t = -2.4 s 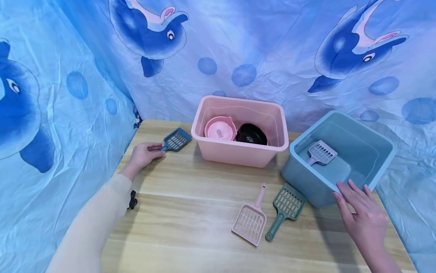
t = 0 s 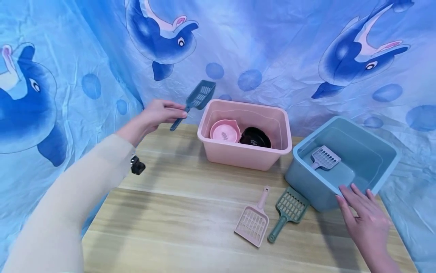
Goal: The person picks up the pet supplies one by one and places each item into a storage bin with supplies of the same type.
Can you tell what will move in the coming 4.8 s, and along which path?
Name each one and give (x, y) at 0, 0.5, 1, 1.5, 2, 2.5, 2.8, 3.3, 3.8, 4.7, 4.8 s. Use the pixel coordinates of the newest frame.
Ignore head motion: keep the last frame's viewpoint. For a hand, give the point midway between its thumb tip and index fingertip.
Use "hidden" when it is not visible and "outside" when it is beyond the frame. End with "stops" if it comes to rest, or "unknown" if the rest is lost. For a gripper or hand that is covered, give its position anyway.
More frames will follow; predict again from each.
dark blue litter scoop: (198, 99) (258, 85) (333, 89) (362, 118) (359, 132) (332, 173) stops
left hand: (181, 110) (241, 101) (311, 105) (342, 131) (342, 144) (337, 145) (333, 139) (300, 125) (241, 120) (213, 141) (213, 142)

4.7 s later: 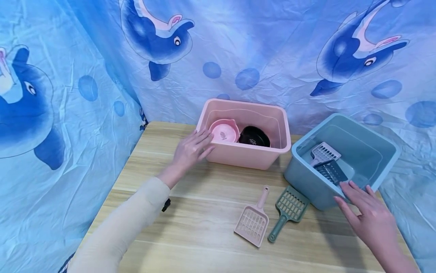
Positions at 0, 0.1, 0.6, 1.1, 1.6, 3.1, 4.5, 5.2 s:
pink litter scoop: (253, 221) (253, 221) (253, 221) (253, 221) (253, 221) (253, 221) (251, 221) (254, 190)
right hand: (337, 192) (336, 191) (304, 181) (271, 188) (267, 187) (267, 193) (252, 192) (258, 164)

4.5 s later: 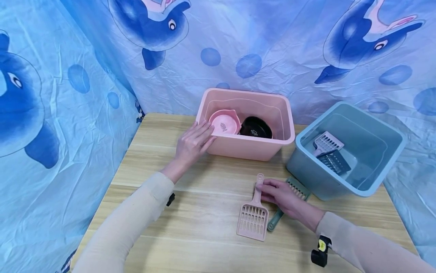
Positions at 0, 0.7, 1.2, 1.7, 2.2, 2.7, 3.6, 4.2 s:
pink litter scoop: (253, 215) (258, 186) (292, 143) (343, 124) (342, 142) (328, 163) stops
right hand: (254, 186) (261, 158) (302, 111) (361, 90) (352, 116) (347, 125) (314, 146) (293, 175)

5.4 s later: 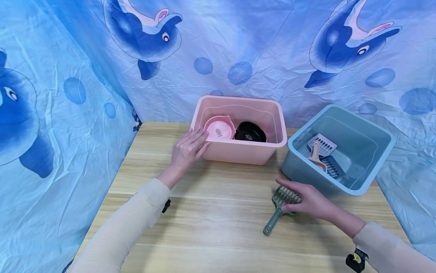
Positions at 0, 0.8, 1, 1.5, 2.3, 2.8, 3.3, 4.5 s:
right hand: (276, 195) (268, 191) (266, 191) (269, 192) (266, 200) (260, 206) (259, 200) (259, 206)

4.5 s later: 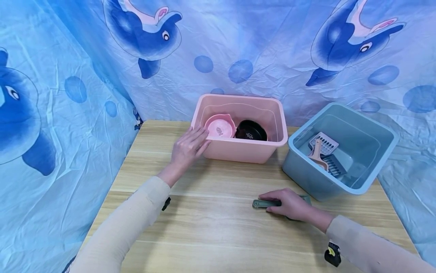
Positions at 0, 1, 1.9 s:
green litter scoop: (287, 205) (280, 193) (332, 134)
right hand: (260, 205) (259, 180) (328, 108)

